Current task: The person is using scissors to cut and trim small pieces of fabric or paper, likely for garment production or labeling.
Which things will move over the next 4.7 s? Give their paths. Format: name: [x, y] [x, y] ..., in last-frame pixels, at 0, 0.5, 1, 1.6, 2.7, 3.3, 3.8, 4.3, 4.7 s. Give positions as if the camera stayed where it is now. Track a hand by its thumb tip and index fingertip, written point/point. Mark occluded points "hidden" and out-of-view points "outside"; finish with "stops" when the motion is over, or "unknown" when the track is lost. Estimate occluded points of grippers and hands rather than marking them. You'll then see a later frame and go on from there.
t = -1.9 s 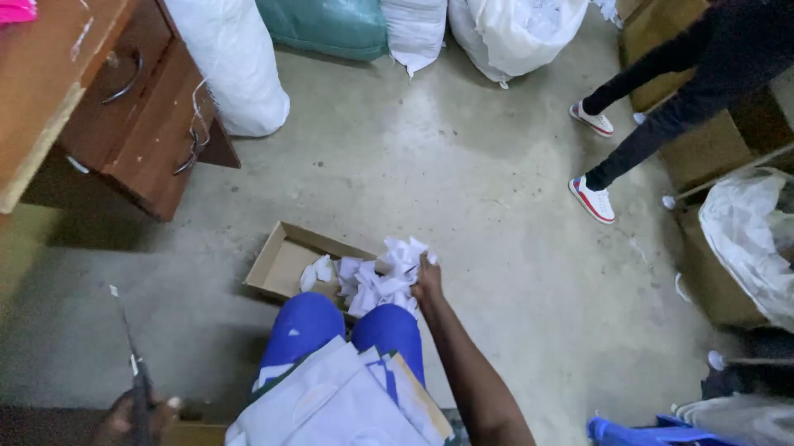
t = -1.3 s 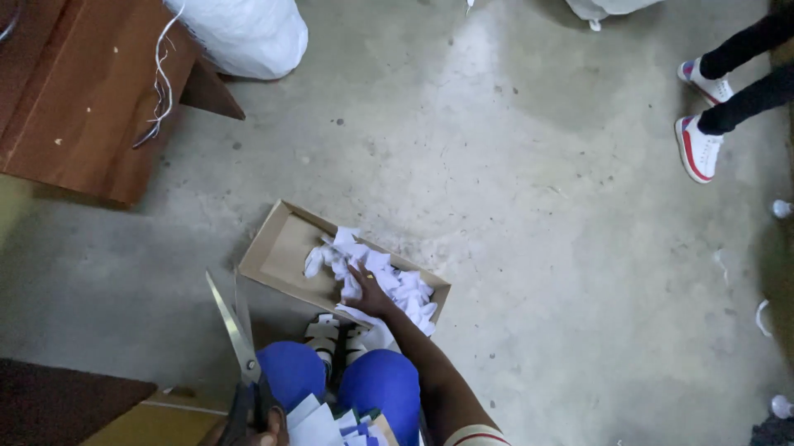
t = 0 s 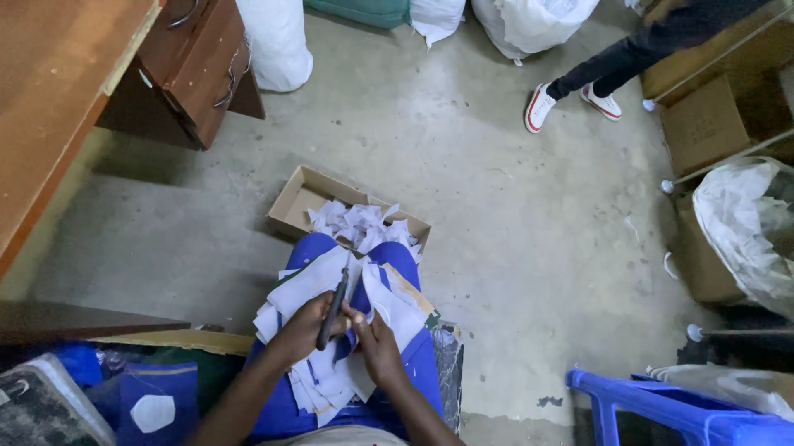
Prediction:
black-handled scissors: [340, 291] [337, 282] [335, 289] [305, 273] [319, 364] [332, 338] [309, 344] [294, 379] [303, 349]
blue fabric piece with white backing: [372, 316] [369, 302] [364, 315] [353, 319] [348, 308] [341, 309] [333, 321] [329, 360] [305, 339]
left hand: [350, 320]/[349, 311] [355, 324]/[340, 316] [348, 327]/[343, 320] [324, 308]/[315, 304] [310, 399]/[312, 422] [324, 369]/[341, 387] [297, 378]/[291, 402] [274, 422]/[265, 436] [293, 396]/[317, 409]
right hand: [358, 315]/[344, 303] [363, 307]/[376, 334] [358, 308]/[369, 329] [373, 301]/[373, 322] [381, 292]/[375, 298] [370, 300]/[369, 306] [367, 306]/[364, 309] [354, 291]/[360, 319] [311, 307]/[335, 300]

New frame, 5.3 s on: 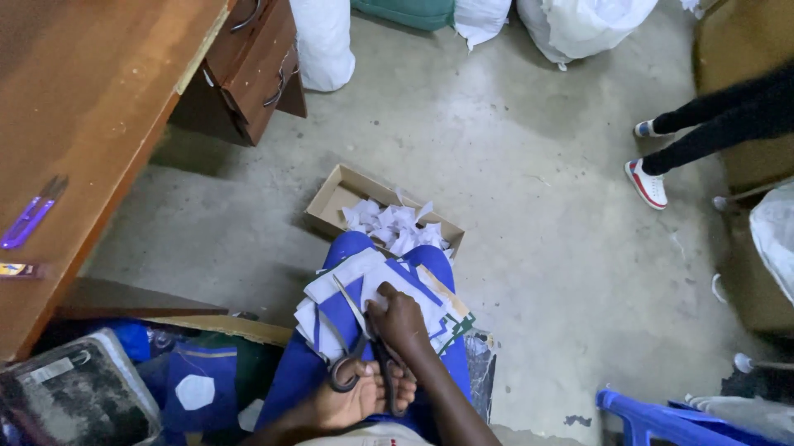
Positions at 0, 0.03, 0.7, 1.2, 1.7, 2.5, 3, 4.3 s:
black-handled scissors: [366, 332] [367, 333] [351, 345] [340, 354] [338, 350] [331, 350] [345, 344] [344, 355]
blue fabric piece with white backing: [360, 328] [360, 330] [361, 333] [355, 336] [351, 340] [351, 340] [358, 320] [377, 309]
left hand: [372, 372]/[395, 375] [369, 375]/[393, 378] [350, 384]/[355, 402] [340, 386]/[339, 410] [341, 378]/[344, 395] [318, 373]/[319, 406] [334, 380]/[345, 401] [329, 392]/[336, 410]
right hand: [371, 302]/[379, 293] [372, 302]/[378, 297] [372, 301]/[376, 309] [366, 304]/[370, 310] [361, 309]/[364, 321] [371, 322]/[379, 332] [381, 322]/[371, 321] [382, 293]/[398, 276]

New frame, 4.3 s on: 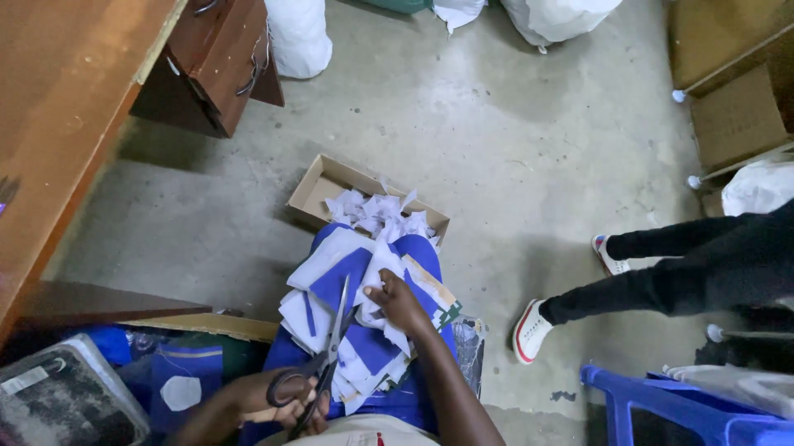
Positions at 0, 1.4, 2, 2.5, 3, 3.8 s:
black-handled scissors: [330, 353] [337, 339] [331, 342] [326, 345] [331, 351] [349, 340]
blue fabric piece with white backing: [362, 304] [357, 313] [174, 356] [338, 321] [350, 313] [364, 304]
left hand: [317, 391]/[326, 408] [321, 371]/[327, 394] unknown
right hand: [367, 287]/[382, 269] [367, 316]/[377, 323] [126, 389]/[150, 390] [342, 308]/[353, 305] [372, 301]/[358, 298] [366, 305]/[385, 315]

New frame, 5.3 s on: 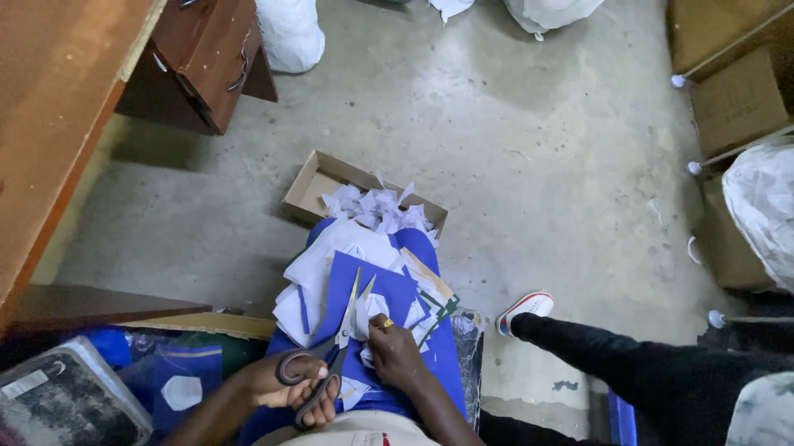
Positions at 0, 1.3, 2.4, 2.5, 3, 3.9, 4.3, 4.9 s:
black-handled scissors: [342, 337] [162, 372] [297, 267] [300, 257] [322, 239] [344, 236] [330, 248] [367, 202]
blue fabric piece with white backing: [368, 312] [204, 403] [179, 413] stops
green fabric piece with white backing: hidden [350, 300] [377, 294] [379, 293] [381, 296] [380, 299] [379, 297] [381, 293]
left hand: [326, 370]/[334, 396] [169, 356]/[174, 364] [322, 288]/[323, 288] [321, 280]/[317, 274] [320, 280]/[313, 275] [331, 271]/[326, 270] [345, 282]/[343, 282] [355, 230]/[357, 221]
right hand: [373, 338]/[356, 327] [361, 320]/[362, 285] [374, 299]/[377, 300] [377, 297]/[378, 297] [362, 300]/[371, 295] [338, 312]/[357, 310] [347, 300]/[359, 313] [397, 305]/[405, 299]

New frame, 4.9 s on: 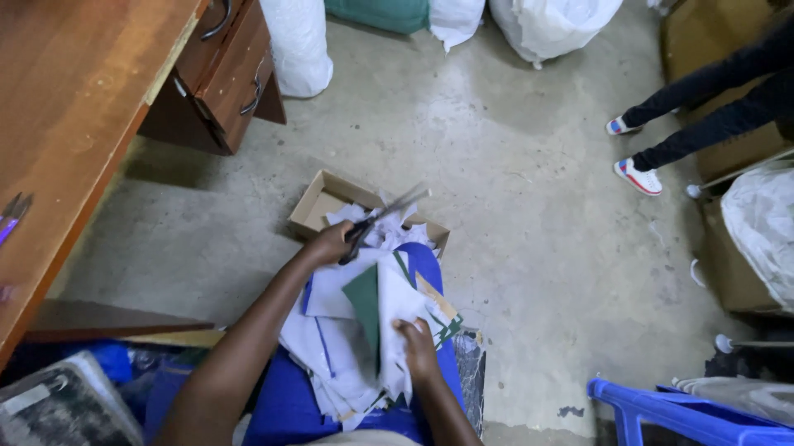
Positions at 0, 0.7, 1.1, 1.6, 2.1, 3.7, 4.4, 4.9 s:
black-handled scissors: [370, 223] [328, 256] [352, 270] [373, 287] [371, 313] [297, 420] [341, 376] [348, 365]
green fabric piece with white backing: [382, 312] [381, 330] [375, 330] [382, 334] [392, 341] [374, 321] [377, 324] [370, 331]
left hand: [357, 250]/[359, 241] [346, 283]/[338, 286] [341, 307]/[335, 297] [371, 334]/[368, 321] [376, 342]/[374, 339] outside [332, 423]/[327, 435] [347, 396]/[356, 415]
right hand: [397, 325]/[405, 319] [387, 322]/[398, 320] [379, 321]/[391, 315] [386, 313]/[395, 313] [373, 347]/[392, 365] [385, 322]/[382, 334] [378, 329]/[400, 349] [368, 342]/[394, 363]

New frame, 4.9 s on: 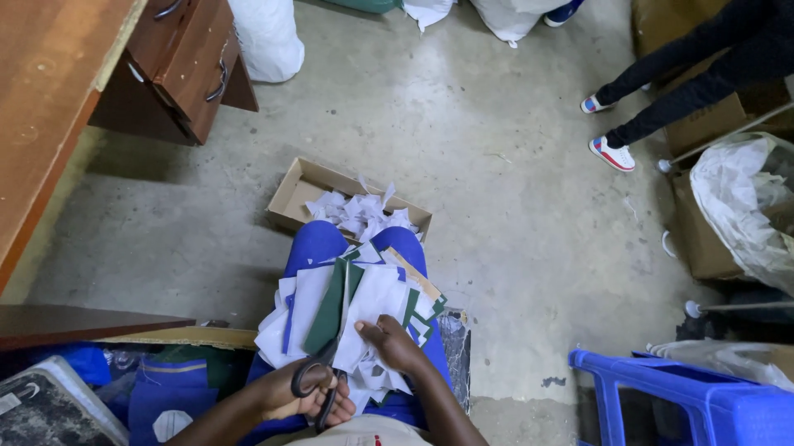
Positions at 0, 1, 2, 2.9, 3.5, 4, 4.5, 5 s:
black-handled scissors: [336, 347] [306, 347] [319, 351] [320, 356] [311, 359] [277, 354] [292, 380] [310, 359]
green fabric piece with white backing: [356, 312] [349, 319] [337, 319] [333, 327] stops
left hand: [337, 377]/[347, 395] [281, 376]/[274, 390] [303, 400]/[306, 411] [301, 398]/[310, 410] [300, 399]/[293, 414] [246, 380]/[238, 392] [259, 430]/[249, 436] [295, 403]/[289, 414]
right hand: [355, 323]/[382, 341] [388, 296]/[370, 318] [353, 303]/[386, 311] [342, 329]/[375, 349] [353, 337]/[371, 340] [377, 309]/[369, 309] [358, 306]/[373, 319] [352, 309]/[358, 310]

